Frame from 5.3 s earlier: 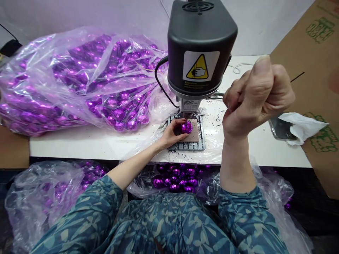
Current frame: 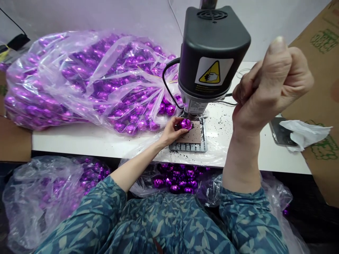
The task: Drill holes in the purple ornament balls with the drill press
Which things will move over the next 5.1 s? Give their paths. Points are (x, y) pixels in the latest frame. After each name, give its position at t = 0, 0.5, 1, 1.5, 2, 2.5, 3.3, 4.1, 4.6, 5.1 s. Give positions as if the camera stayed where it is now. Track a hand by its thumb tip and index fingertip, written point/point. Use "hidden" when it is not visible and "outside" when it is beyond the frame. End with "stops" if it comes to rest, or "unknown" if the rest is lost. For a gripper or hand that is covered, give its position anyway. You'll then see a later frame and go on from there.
drill press feed lever: (229, 95) (229, 95) (225, 103) (224, 105) (228, 95) (228, 95) (228, 96) (228, 97) (227, 98) (225, 103)
purple ornament ball: (186, 125) (189, 128) (190, 130) (190, 129) (183, 139) hidden hidden hidden hidden hidden
purple ornament ball: hidden hidden hidden hidden hidden (171, 109) (161, 105) (187, 126) (190, 129) (190, 129)
left hand: (189, 130)/(183, 120) (192, 136)/(189, 123) (191, 137)/(189, 123) (192, 137)/(188, 124) (190, 146)/(183, 134) (175, 115)/(177, 108) (170, 106)/(166, 99) (188, 131)/(186, 119) (192, 135)/(189, 123) (192, 135)/(188, 124)
right hand: (285, 39)/(256, 82) (281, 44)/(252, 87) (266, 91)/(251, 121) (243, 120)/(245, 132) (280, 43)/(251, 87) (282, 46)/(255, 94) (280, 56)/(253, 99) (280, 59)/(256, 96) (273, 67)/(251, 103) (256, 105)/(246, 126)

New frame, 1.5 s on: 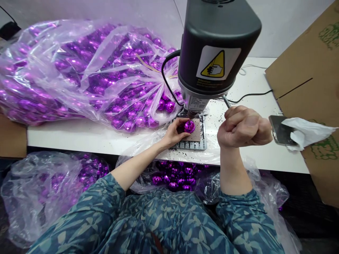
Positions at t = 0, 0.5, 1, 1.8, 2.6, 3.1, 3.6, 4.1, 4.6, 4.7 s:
drill press feed lever: (227, 102) (232, 92) (232, 91) (232, 92) (232, 93) (231, 95) (228, 100) (226, 103) (235, 87) (234, 86)
purple ornament ball: (190, 127) (182, 137) hidden hidden hidden hidden hidden hidden hidden hidden
purple ornament ball: hidden hidden (170, 105) (160, 101) (187, 123) (189, 126) (189, 127) (189, 126) (186, 129) (182, 138)
left hand: (192, 135)/(188, 122) (189, 144)/(183, 132) (175, 112)/(177, 105) (169, 103)/(165, 96) (187, 129)/(185, 116) (192, 133)/(189, 121) (192, 133)/(188, 121) (192, 133)/(188, 121) (190, 135)/(184, 123) (188, 147)/(184, 136)
right hand: (246, 119)/(247, 131) (297, 30)/(257, 82) (299, 34)/(261, 91) (296, 45)/(259, 96) (296, 49)/(263, 93) (286, 59)/(256, 101) (263, 103)/(249, 124) (238, 121)/(240, 134) outside/(276, 61) outside/(274, 63)

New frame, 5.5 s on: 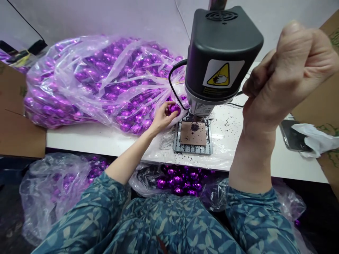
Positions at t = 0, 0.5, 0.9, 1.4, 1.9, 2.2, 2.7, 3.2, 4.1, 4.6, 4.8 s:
drill press feed lever: (240, 93) (241, 94) (240, 96) (240, 97) (241, 97) (237, 102) (233, 106) (237, 100) (240, 96) stops
purple ornament ball: (174, 109) (186, 125) (181, 129) (189, 129) (194, 131) (194, 131) (194, 131) (192, 130) hidden hidden hidden
left hand: (178, 112)/(176, 105) (183, 120)/(183, 120) (183, 127)/(184, 127) (191, 136)/(188, 123) (197, 137)/(196, 125) (197, 138)/(195, 126) (197, 138)/(195, 127) (197, 137)/(192, 125) (175, 107)/(177, 98) (178, 109)/(177, 101) (176, 104)/(173, 100)
right hand: (301, 11)/(276, 72) (299, 24)/(274, 70) (300, 30)/(271, 75) (304, 31)/(274, 79) (303, 36)/(272, 80) (290, 68)/(266, 107) (260, 114)/(253, 132) (294, 51)/(264, 104) (303, 35)/(260, 86) (301, 38)/(266, 86) (304, 41)/(264, 88)

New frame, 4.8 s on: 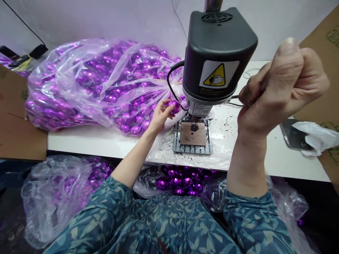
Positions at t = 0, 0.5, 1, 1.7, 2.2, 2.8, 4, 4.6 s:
drill press feed lever: (235, 97) (235, 98) (235, 99) (232, 103) (230, 106) (230, 109) (237, 96) (235, 99)
purple ornament ball: (173, 107) (185, 124) (192, 127) (194, 131) (194, 131) (194, 132) hidden hidden
purple ornament ball: hidden hidden hidden hidden hidden hidden (172, 102) (180, 125)
left hand: (175, 105)/(172, 101) (188, 125)/(184, 116) (194, 133)/(189, 123) (196, 138)/(193, 126) (195, 138)/(192, 126) (196, 138)/(193, 125) (175, 105)/(175, 99) (182, 124)/(181, 117)
right hand: (296, 41)/(260, 88) (292, 45)/(263, 88) (293, 49)/(267, 90) (277, 78)/(258, 117) (253, 119)/(257, 132) (248, 119)/(247, 136) (296, 39)/(263, 90) (291, 48)/(260, 93)

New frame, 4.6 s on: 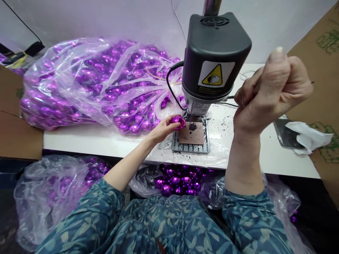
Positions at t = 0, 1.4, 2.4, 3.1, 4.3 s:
drill press feed lever: (231, 97) (231, 98) (227, 104) (231, 93) (231, 98)
purple ornament ball: (179, 123) (192, 130) (192, 130) hidden hidden
left hand: (181, 123)/(180, 116) (194, 136)/(193, 124) (195, 137)/(191, 125) (170, 116)/(175, 115) (187, 126)/(185, 118)
right hand: (280, 51)/(254, 92) (277, 56)/(261, 94) (254, 107)/(250, 129) (285, 43)/(252, 83) (283, 53)/(257, 93)

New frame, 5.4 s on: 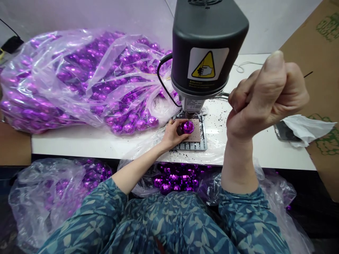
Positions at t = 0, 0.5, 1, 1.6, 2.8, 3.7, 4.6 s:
drill press feed lever: (225, 95) (223, 98) (222, 101) (226, 91) (228, 89) (226, 93) (224, 97)
purple ornament ball: (188, 127) (188, 127) (188, 128) (181, 134) hidden hidden hidden
purple ornament ball: hidden hidden hidden hidden (166, 93) (181, 125) (188, 127)
left hand: (189, 135)/(186, 121) (189, 135)/(186, 122) (189, 135)/(186, 122) (186, 141)/(181, 130) (171, 96)/(170, 91) (183, 126)/(182, 118) (191, 133)/(188, 120)
right hand: (280, 45)/(258, 99) (262, 87)/(251, 119) (242, 113)/(242, 127) (288, 8)/(257, 74) (286, 28)/(253, 87) (282, 35)/(254, 88) (276, 66)/(251, 109)

